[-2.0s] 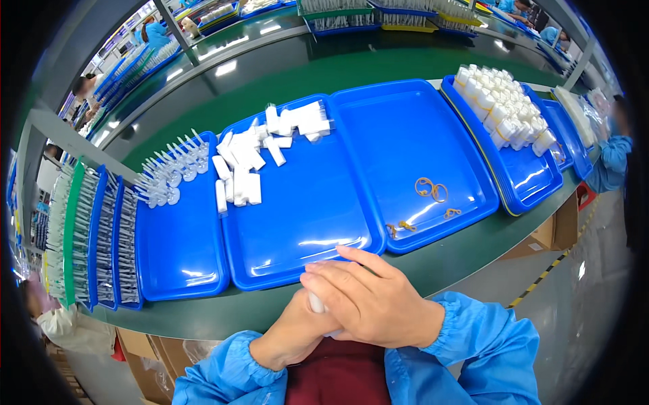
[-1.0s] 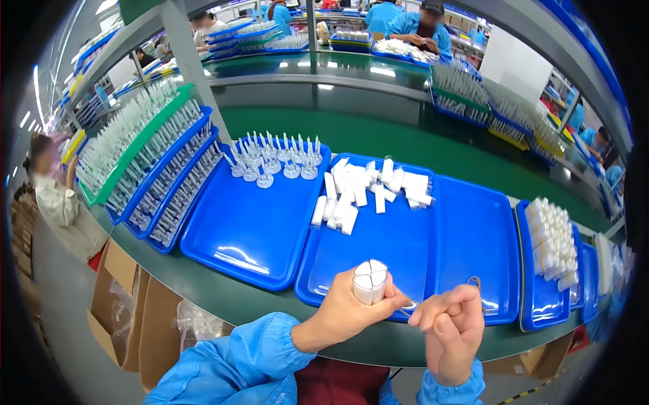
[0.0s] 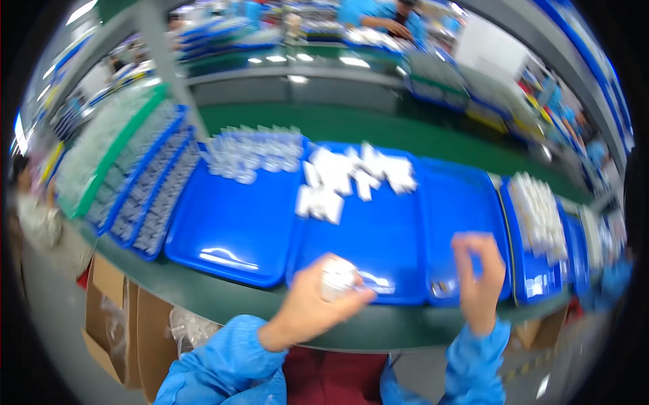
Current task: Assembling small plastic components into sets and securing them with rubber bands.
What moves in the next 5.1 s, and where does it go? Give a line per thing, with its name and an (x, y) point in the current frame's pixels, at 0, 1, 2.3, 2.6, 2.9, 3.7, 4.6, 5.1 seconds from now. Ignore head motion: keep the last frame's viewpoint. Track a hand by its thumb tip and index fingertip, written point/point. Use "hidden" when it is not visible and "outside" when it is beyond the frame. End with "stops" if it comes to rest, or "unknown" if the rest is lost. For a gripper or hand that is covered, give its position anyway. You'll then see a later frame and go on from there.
bundle of white plastic tubes: (338, 278) (354, 278) (395, 321) (426, 305) (558, 262) hidden hidden hidden
clear pronged plastic base: hidden hidden hidden hidden hidden hidden (228, 170) (258, 238)
white plastic tube: hidden hidden hidden hidden hidden hidden (356, 272) (369, 242)
yellow rubber band: (445, 274) (388, 289) (370, 327) (396, 306) (552, 262) hidden hidden hidden
left hand: (368, 295)/(355, 282) (395, 296)/(377, 286) (398, 321)/(389, 242) (409, 337)/(420, 243) (383, 313)/(397, 254) (308, 271)/(313, 253) (237, 196)/(239, 190) (264, 260)/(265, 243)
right hand: (455, 252)/(457, 245) (409, 293)/(413, 282) (375, 344)/(386, 296) (424, 326)/(444, 282) (560, 262)/(570, 253) (417, 221)/(415, 202) (373, 204)/(369, 180) (366, 250)/(369, 230)

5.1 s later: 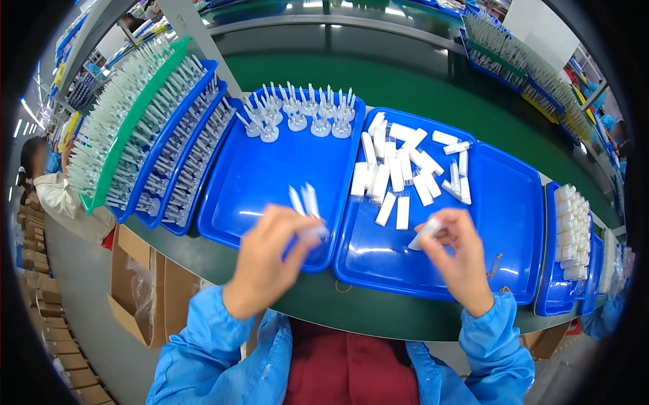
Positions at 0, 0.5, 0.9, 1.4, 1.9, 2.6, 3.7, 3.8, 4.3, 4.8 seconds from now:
clear pronged plastic base: (309, 218) (388, 297) (387, 302) (389, 310) (389, 310) (379, 276) (389, 305) (387, 304) (373, 290) (377, 285)
white plastic tube: (427, 233) (429, 253) (428, 261) (434, 265) (429, 276) (393, 267) hidden hidden hidden hidden
white plastic tube: (437, 233) (437, 233) (437, 233) (437, 233) (437, 233) (423, 244) (415, 272) (416, 270) (389, 269) (389, 269)
white plastic tube: (403, 213) (403, 213) (403, 213) (403, 213) (403, 213) (403, 213) (403, 213) (403, 213) (403, 213) (426, 229)
left hand: (315, 242)/(318, 226) (379, 316)/(391, 303) (375, 318)/(390, 307) (376, 324)/(391, 318) (375, 323)/(387, 314) (374, 299)/(387, 296) (375, 336)/(390, 323) (373, 335)/(387, 323) (366, 302)/(370, 292) (365, 304)/(384, 297)
right hand: (422, 241)/(428, 219) (435, 250)/(432, 221) (438, 259)/(440, 226) (442, 262)/(444, 226) (420, 286)/(430, 244) (419, 248)/(430, 229) (407, 281)/(421, 243) (406, 283)/(421, 243) (391, 270)/(402, 238) (424, 231)/(432, 204)

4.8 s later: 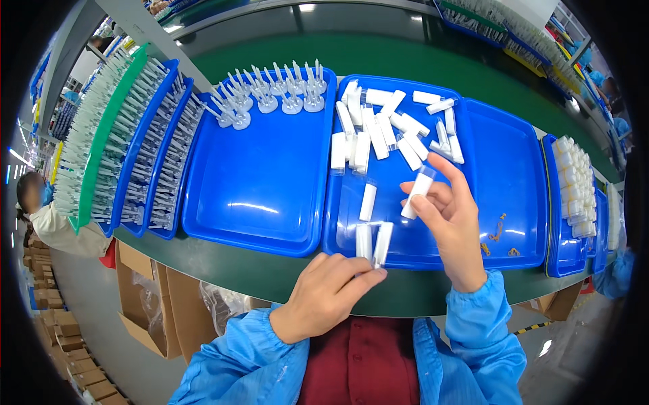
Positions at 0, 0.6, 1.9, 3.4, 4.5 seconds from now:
clear pronged plastic base: (372, 262) (385, 282) (369, 271) (387, 291) (403, 252)
white plastic tube: (417, 194) (414, 231) (383, 252) hidden hidden
white plastic tube: (368, 201) (368, 201) (422, 240) hidden hidden
yellow rubber band: hidden (500, 225) (500, 225) (500, 225) (444, 274)
left hand: (363, 283)/(381, 274) (372, 301)/(396, 292) (360, 293)/(384, 282) (413, 297)/(412, 269) (440, 258)/(428, 248)
right hand: (415, 197)/(421, 167) (410, 232)/(417, 198) (412, 239)/(416, 219) (377, 323)/(400, 254) (448, 267)/(453, 264)

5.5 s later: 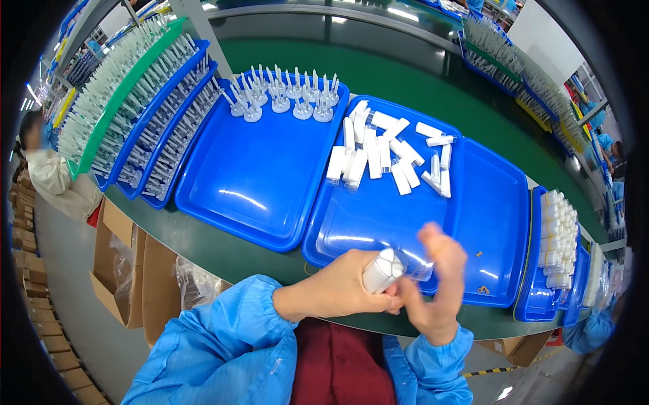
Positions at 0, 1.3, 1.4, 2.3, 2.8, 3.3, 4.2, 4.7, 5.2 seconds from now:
clear pronged plastic base: (380, 275) (364, 299) (372, 301) (450, 267) (553, 282) hidden hidden hidden hidden
clear pronged plastic base: hidden hidden hidden hidden hidden hidden (248, 99) (369, 285) (374, 296)
white plastic tube: hidden hidden hidden hidden hidden hidden (410, 229) (407, 236) (414, 254)
yellow rubber band: (402, 275) (381, 335) (380, 336) (443, 264) (550, 281) hidden hidden hidden hidden
left hand: (400, 303)/(391, 289) (391, 297)/(402, 292) (391, 295)/(402, 299) (383, 298)/(403, 223) (358, 266)/(376, 228) (348, 256)/(361, 223) (248, 120)/(249, 112) (352, 303)/(371, 292) (357, 315)/(378, 302)
right hand: (406, 280)/(426, 242) (366, 360)/(369, 339) (359, 350)/(366, 328) (438, 283)/(474, 261) (553, 280)/(563, 279) (524, 247)/(534, 235) (414, 229)/(414, 200) (418, 227)/(414, 207) (423, 247)/(424, 219)

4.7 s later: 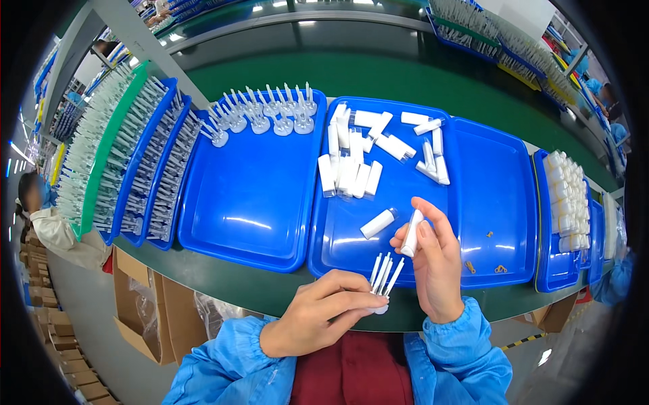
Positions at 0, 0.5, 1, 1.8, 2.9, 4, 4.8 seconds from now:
clear pronged plastic base: (380, 291) (387, 301) (386, 302) (342, 269) (389, 295) (359, 270) (382, 292)
white plastic tube: (412, 233) (422, 251) (426, 257) (358, 254) hidden hidden hidden
white plastic tube: (377, 224) (377, 224) (377, 224) (377, 224) (425, 259) (371, 256) hidden
white plastic tube: hidden hidden hidden hidden hidden (421, 196) (406, 239)
left hand: (367, 311)/(383, 299) (374, 322)/(392, 307) (372, 321)/(389, 312) (339, 288)/(344, 283) (373, 319)/(394, 310) (358, 290)/(364, 281) (362, 314)/(387, 302)
right hand: (421, 222)/(414, 201) (429, 243)/(426, 213) (431, 253)/(433, 220) (395, 242)/(389, 211) (448, 220)/(418, 235) (428, 212)/(427, 190) (412, 234)/(411, 200)

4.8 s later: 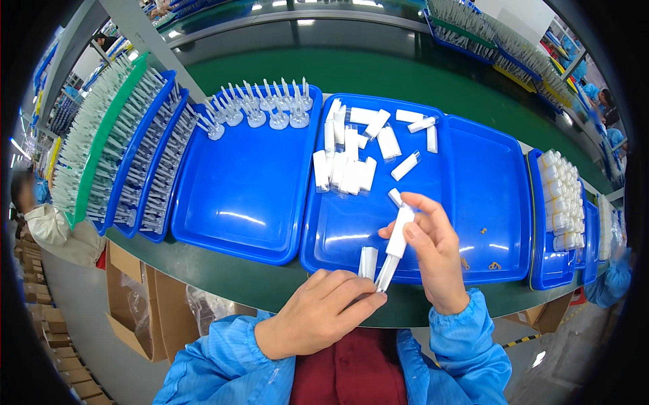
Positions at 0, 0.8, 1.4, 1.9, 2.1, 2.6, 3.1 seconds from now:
clear pronged plastic base: (376, 286) (375, 285) (350, 272) (371, 290) (375, 292) (368, 291) (357, 305)
white plastic tube: (401, 232) (401, 245) (358, 258) hidden hidden hidden hidden
white plastic tube: (396, 197) (396, 197) (396, 197) (409, 228) (398, 243) (385, 265) (381, 290)
left hand: (356, 308)/(381, 296) (360, 311)/(377, 294) (353, 293)/(359, 281) (359, 313)/(376, 298) (362, 318)/(379, 303) (361, 301)/(366, 280) (377, 315)/(384, 292)
right hand: (407, 227)/(405, 194) (398, 246)/(402, 217) (420, 223)/(402, 200) (409, 229)/(409, 203) (396, 242)/(399, 209) (372, 281)/(382, 240) (364, 318)/(384, 261)

